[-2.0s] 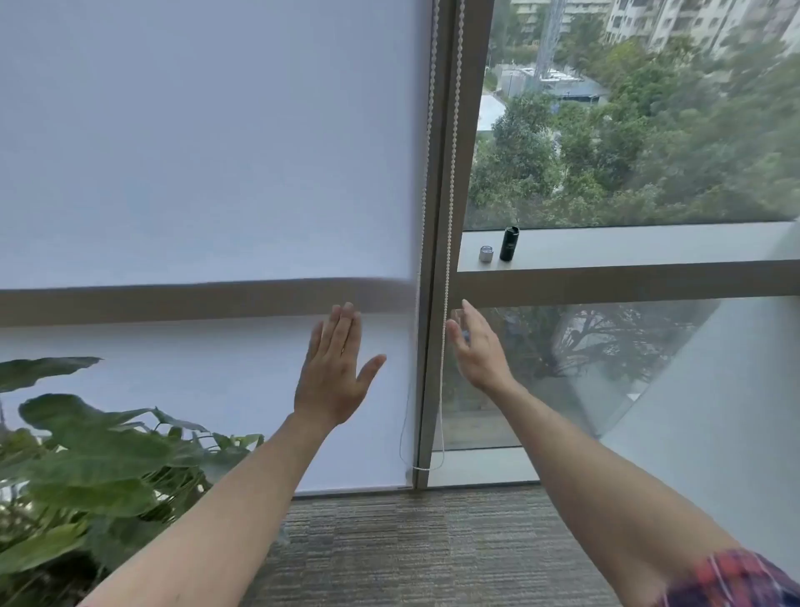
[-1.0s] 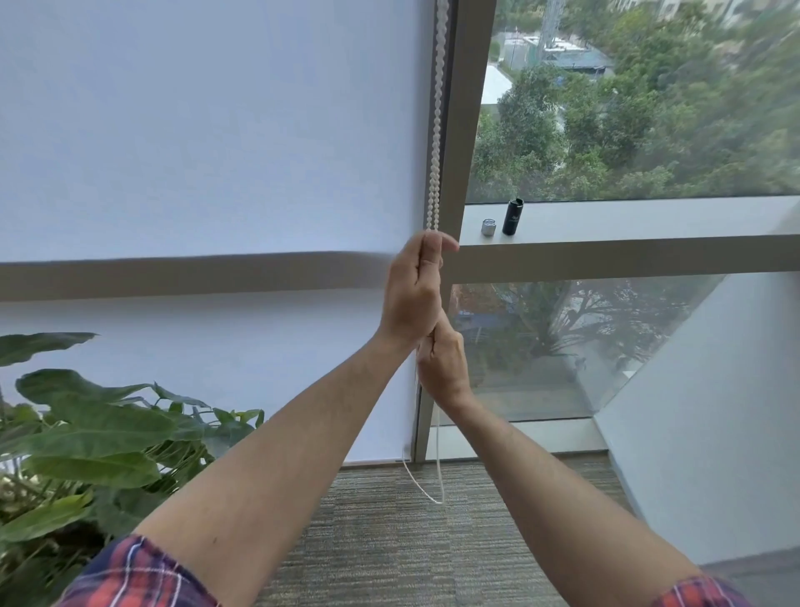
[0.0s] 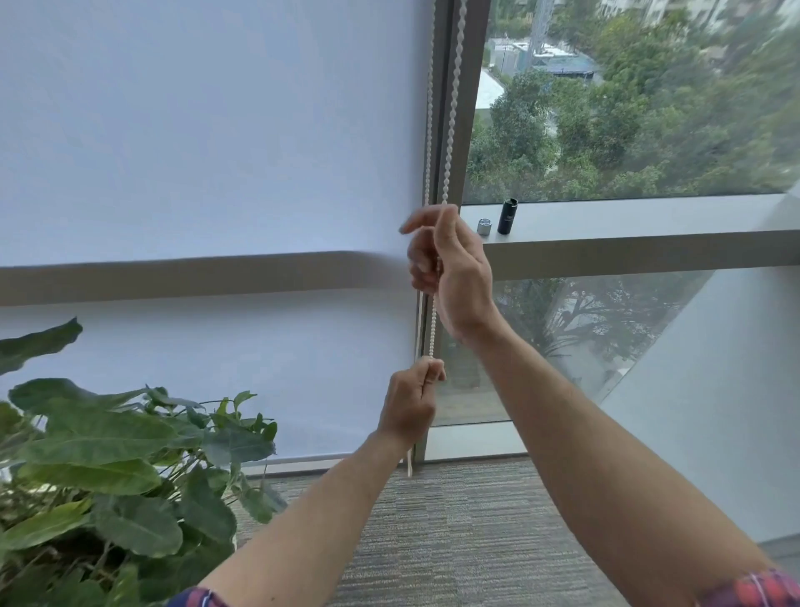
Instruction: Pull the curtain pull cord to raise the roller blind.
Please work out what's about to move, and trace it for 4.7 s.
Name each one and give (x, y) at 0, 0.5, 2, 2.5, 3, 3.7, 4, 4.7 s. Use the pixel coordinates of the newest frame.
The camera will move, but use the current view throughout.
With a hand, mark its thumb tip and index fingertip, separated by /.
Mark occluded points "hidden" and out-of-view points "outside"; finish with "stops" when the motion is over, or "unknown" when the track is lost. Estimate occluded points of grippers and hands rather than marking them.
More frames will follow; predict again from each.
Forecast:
white beaded pull cord: (434, 319) (444, 245) (444, 263) (446, 243) (438, 274) (433, 263) (438, 294) (437, 256)
white roller blind: (210, 228) (217, 236) (221, 210) (210, 207) (207, 201) (198, 192) (209, 192) (212, 175)
left hand: (430, 365)/(439, 379) (433, 376)/(434, 385) (436, 324)/(450, 346) (439, 366)/(448, 392) (425, 251)/(457, 255) (435, 294)/(452, 317) (433, 356)/(445, 380) (411, 296)/(439, 289)
right hand: (442, 208)/(405, 235) (437, 252)/(431, 293) (461, 242)/(422, 252) (444, 251)/(434, 293) (426, 347)/(420, 378) (462, 305)/(425, 311) (459, 187)/(412, 208) (432, 274)/(418, 318)

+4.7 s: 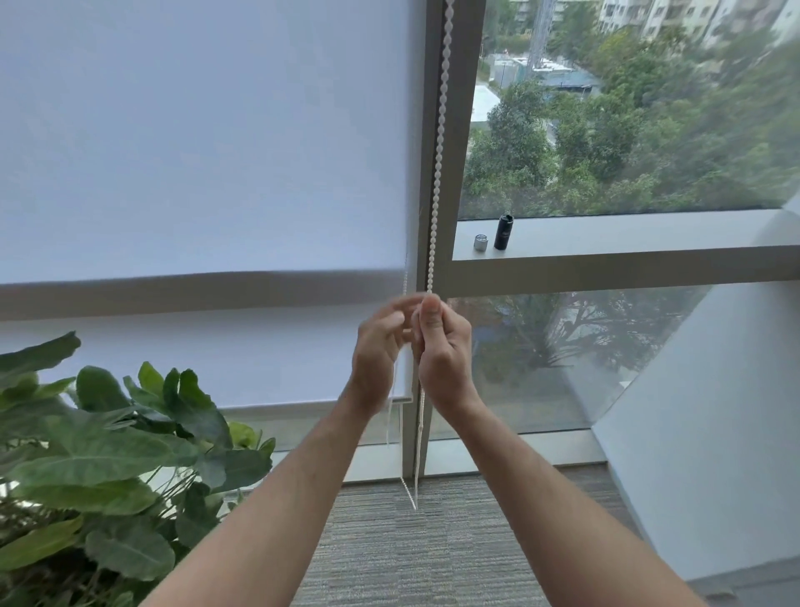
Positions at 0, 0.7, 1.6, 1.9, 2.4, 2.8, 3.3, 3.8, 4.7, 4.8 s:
white beaded pull cord: (430, 275) (435, 258) (440, 264) (431, 274) (438, 270) (435, 268) (436, 222) (425, 263) (403, 201) (396, 194)
white roller blind: (208, 203) (209, 190) (206, 173) (203, 161) (201, 140) (206, 133) (195, 119) (190, 90) outside outside
left hand: (405, 315)/(432, 308) (433, 272)/(451, 300) (421, 406)/(440, 407) (409, 304)/(432, 297) (434, 298)/(455, 332) (431, 341)/(445, 367) (428, 363)/(440, 394) (401, 263)/(429, 262) (405, 236)/(430, 252) (393, 239)/(419, 258)
right hand: (425, 294)/(412, 337) (433, 371)/(410, 394) (436, 272)/(428, 314) (421, 315)/(409, 349) (424, 393)/(424, 422) (461, 291)/(420, 300) (438, 231)/(424, 273) (418, 331)/(409, 360) (429, 238)/(402, 197) (448, 219)/(401, 176)

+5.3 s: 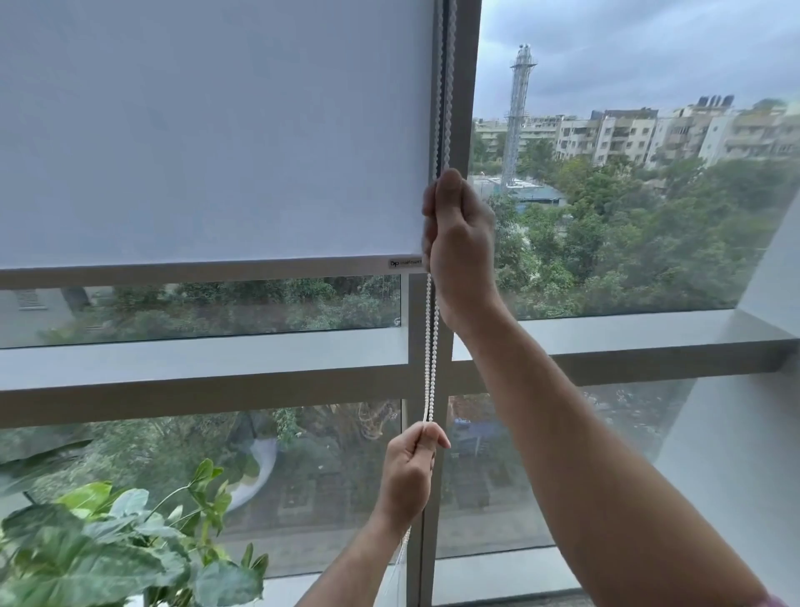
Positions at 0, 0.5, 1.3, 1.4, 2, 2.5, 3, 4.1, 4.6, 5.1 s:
white beaded pull cord: (432, 313) (436, 259) (443, 175) (445, 209) (462, 100) (445, 147) (465, 22) outside outside outside
white roller blind: (212, 140) (213, 104) outside outside outside outside outside hidden hidden hidden
left hand: (431, 429)/(448, 446) (408, 331)/(440, 340) (438, 198)/(467, 214) (444, 245)/(474, 258) (447, 303)/(469, 323) (437, 45)/(460, 42) (454, 79)/(494, 93) outside/(442, 41) outside outside
right hand: (449, 175)/(424, 211) (431, 272)/(417, 309) (480, 266)/(429, 277) (500, 219)/(449, 236) (462, 113)/(442, 159) (441, 216)/(430, 264) (513, 174)/(446, 199) outside (446, 50)/(425, 108) outside

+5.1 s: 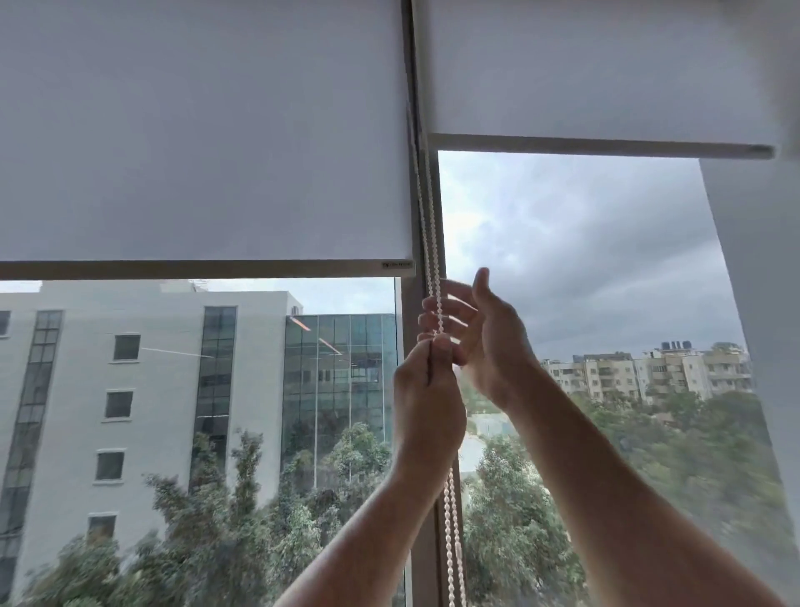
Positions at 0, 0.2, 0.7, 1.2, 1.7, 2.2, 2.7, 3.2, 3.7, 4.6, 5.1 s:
white beaded pull cord: (438, 307) (441, 325) (433, 221) (430, 299) (432, 191) (430, 249) (424, 184) (424, 247) (415, 165) (422, 165) (423, 244)
white roller blind: (204, 138) (202, 120) (172, 73) (168, 23) outside outside outside outside outside outside outside
left hand: (437, 341)/(466, 367) (441, 377)/(469, 402) (390, 330)/(428, 362) (433, 185)/(457, 207) (433, 212)/(470, 239) (433, 292)/(461, 322) (376, 143)/(418, 188) (426, 158)/(437, 174) (416, 186)/(436, 219) (393, 259)/(427, 307) (425, 154)/(447, 169)
right hand: (476, 272)/(431, 288) (444, 206)/(412, 226) (430, 259)/(413, 263) (425, 337)/(412, 376) (464, 175)/(413, 210) (427, 140)/(397, 126) (420, 225)/(389, 246) (417, 283)/(401, 318) (453, 238)/(402, 244) (421, 216)/(402, 213) (421, 266)/(411, 300)

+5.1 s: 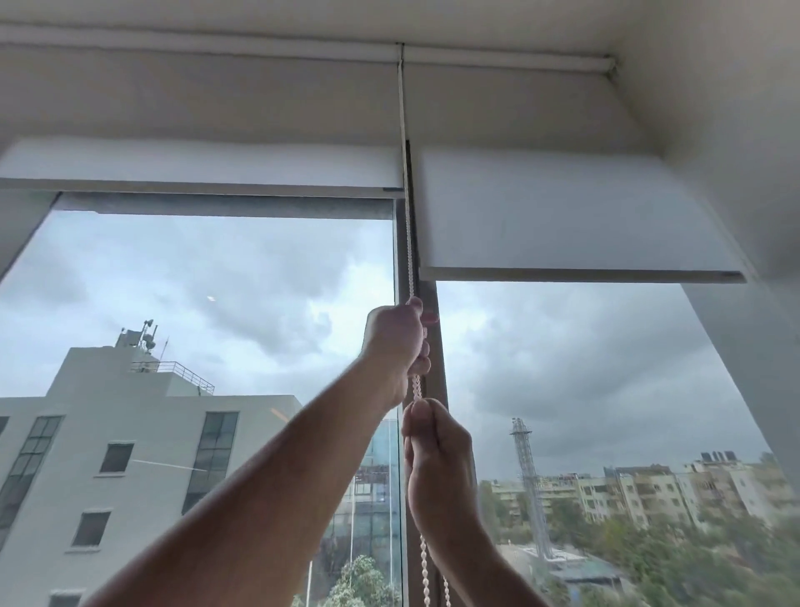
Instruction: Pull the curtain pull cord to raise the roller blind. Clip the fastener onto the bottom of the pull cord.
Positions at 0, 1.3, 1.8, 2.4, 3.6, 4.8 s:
white beaded pull cord: (416, 386) (415, 291) (411, 267) (413, 369) outside outside
white roller blind: (200, 123) (181, 103) (172, 90) (188, 121) hidden hidden
left hand: (417, 303)/(437, 317) (375, 359)/(414, 391) (413, 284)/(436, 307) (388, 341)/(412, 356) outside outside
right hand: (415, 408)/(405, 445) (413, 313)/(399, 332) (407, 373)/(397, 414) (383, 473)/(378, 493) outside outside

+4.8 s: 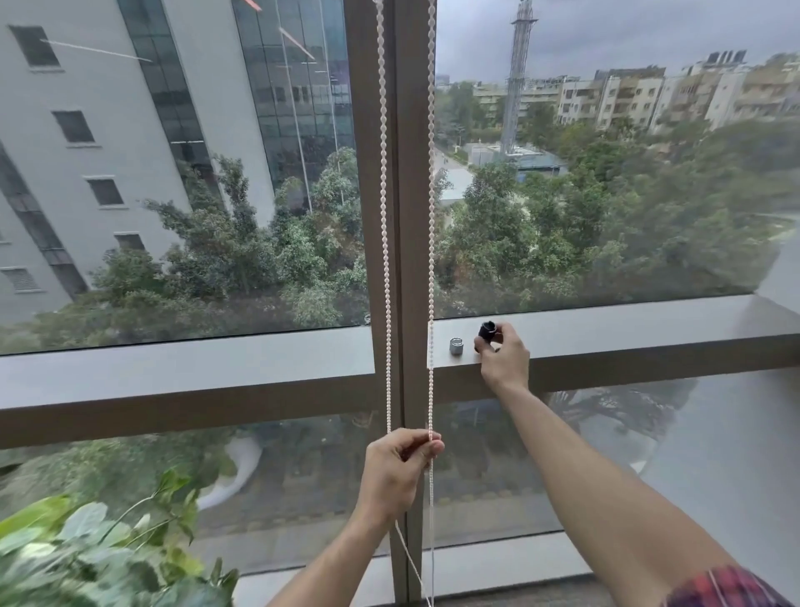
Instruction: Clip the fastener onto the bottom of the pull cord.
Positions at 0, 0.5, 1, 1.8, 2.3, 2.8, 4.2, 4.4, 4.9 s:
white beaded pull cord: (431, 338) (432, 369) (436, 389) (423, 392) (418, 384) (402, 371) (401, 389) stops
black cylindrical fastener body: (488, 333) (455, 445) (436, 476) (424, 477) (421, 471) (410, 466) (408, 468) (408, 468) (403, 472)
small gray fastener cap: (456, 347) (456, 347) (456, 347) (456, 347) (456, 347) (456, 347) (423, 456) (420, 458) (406, 467)
left hand: (438, 445)/(442, 439) (447, 453)/(439, 453) (445, 489)/(446, 449) (439, 492)/(433, 439) (435, 489)/(430, 446) (422, 485)/(418, 446) (422, 481)/(415, 444) (421, 483)/(415, 443) (418, 487)/(415, 447)
right hand: (478, 340)/(485, 335) (445, 454)/(451, 443) (434, 484)/(433, 466) (423, 485)/(426, 461) (452, 469)/(442, 454) (449, 358)/(468, 341) (411, 468)/(419, 445) (421, 461)/(409, 441) (426, 466)/(402, 449)

